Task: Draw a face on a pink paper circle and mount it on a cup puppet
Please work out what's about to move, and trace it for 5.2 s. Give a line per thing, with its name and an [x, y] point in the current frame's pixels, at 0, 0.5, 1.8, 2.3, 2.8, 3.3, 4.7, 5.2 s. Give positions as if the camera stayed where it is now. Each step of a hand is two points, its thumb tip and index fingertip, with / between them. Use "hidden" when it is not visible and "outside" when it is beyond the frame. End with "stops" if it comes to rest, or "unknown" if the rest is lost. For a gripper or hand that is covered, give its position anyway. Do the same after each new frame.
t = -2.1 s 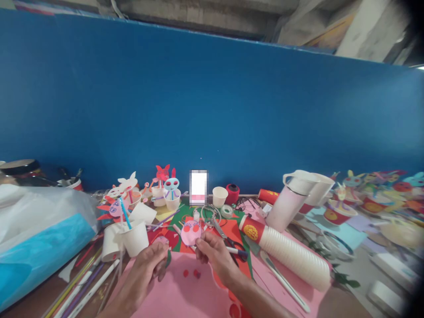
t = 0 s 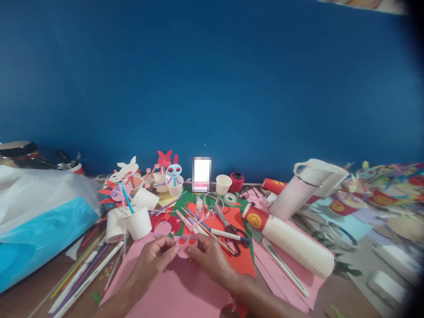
pink paper circle with a drawn face and red eyes: [185, 246] [168, 244] [174, 263] stops
white marker with a blue end: [229, 235] [229, 235] hidden hidden hidden [186, 271] [193, 266] [189, 279]
dark blue marker cap: [244, 240] [244, 240] hidden hidden hidden [173, 272] [210, 240] [194, 265]
left hand: [180, 247]/[173, 254] [161, 246]/[156, 253] [162, 260]/[162, 270] [161, 263]/[160, 277] [162, 264]/[159, 279] [180, 281]/[177, 289] [183, 274]/[182, 281] unknown
right hand: [186, 248]/[193, 253] [191, 242]/[193, 249] [221, 231]/[220, 236] [221, 232]/[220, 231] [223, 229]/[221, 229] [193, 274]/[187, 272] [193, 257]/[189, 266] unknown

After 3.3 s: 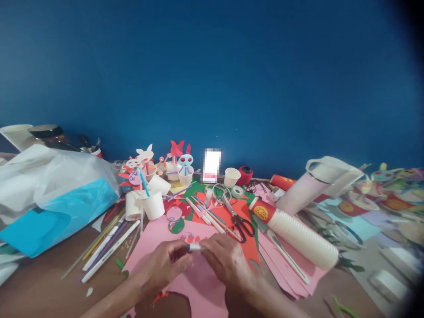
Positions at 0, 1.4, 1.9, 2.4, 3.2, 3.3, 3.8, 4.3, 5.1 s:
white marker with a blue end: [198, 247] [205, 244] [201, 255] [196, 266] [211, 249] [213, 247] [221, 237] [216, 245] [208, 257]
dark blue marker cap: [185, 249] [219, 224] [204, 244] [188, 266] [177, 256] [175, 254] [165, 246] [185, 272] [194, 265]
right hand: [204, 252]/[198, 250] [206, 236]/[200, 245] unknown

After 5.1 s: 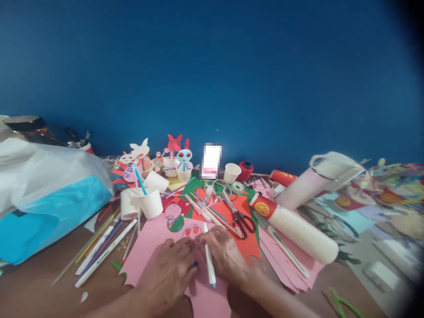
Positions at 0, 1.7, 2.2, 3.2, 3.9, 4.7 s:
white marker with a blue end: [209, 257] [213, 246] [211, 253] [213, 250] [215, 240] [210, 250]
left hand: [194, 265]/[198, 263] [190, 265]/[194, 264] [189, 266]/[192, 266] [182, 266]/[193, 258] [187, 271]/[192, 268] [186, 266]/[191, 264]
right hand: [206, 247]/[201, 248] [201, 239]/[193, 235] [199, 245]/[196, 242] [203, 243]/[197, 238] [203, 237]/[204, 242] [200, 243]/[198, 242]

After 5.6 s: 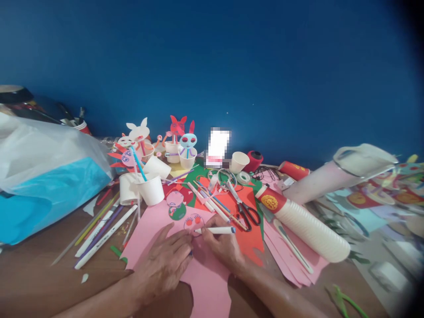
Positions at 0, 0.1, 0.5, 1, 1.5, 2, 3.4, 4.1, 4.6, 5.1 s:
left hand: [189, 253]/[193, 255] [189, 253]/[193, 253] [187, 252]/[195, 252] [188, 253]/[198, 247] [188, 256]/[194, 251] [189, 252]/[197, 250] [187, 250]/[191, 255] [188, 252]/[196, 251] stops

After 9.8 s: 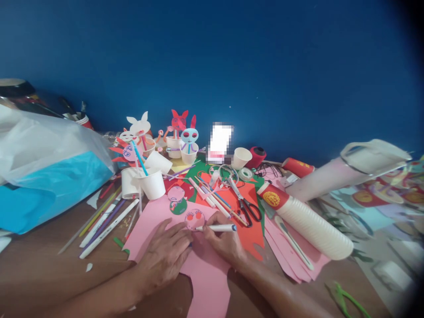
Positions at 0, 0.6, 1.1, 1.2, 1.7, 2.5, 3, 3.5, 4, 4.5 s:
white marker with a blue end: [217, 228] [215, 228] [215, 228] [215, 228] [221, 231] [212, 236] [213, 235] [212, 235] [212, 235] [214, 232]
left hand: [188, 244]/[196, 241] [189, 244]/[197, 241] [189, 245]/[196, 241] [189, 245]/[196, 241] [187, 243]/[196, 239] [193, 256]/[201, 253] [193, 252]/[200, 251] [191, 251]/[201, 248] [190, 246]/[200, 243] [192, 248]/[198, 249]
right hand: [205, 227]/[208, 231] [204, 227]/[207, 232] [204, 227]/[207, 231] [204, 227]/[207, 231] [211, 222]/[205, 219] [216, 235]/[200, 217] [213, 232]/[200, 219] [215, 233]/[200, 219] [215, 232]/[200, 219] [210, 228]/[200, 218]

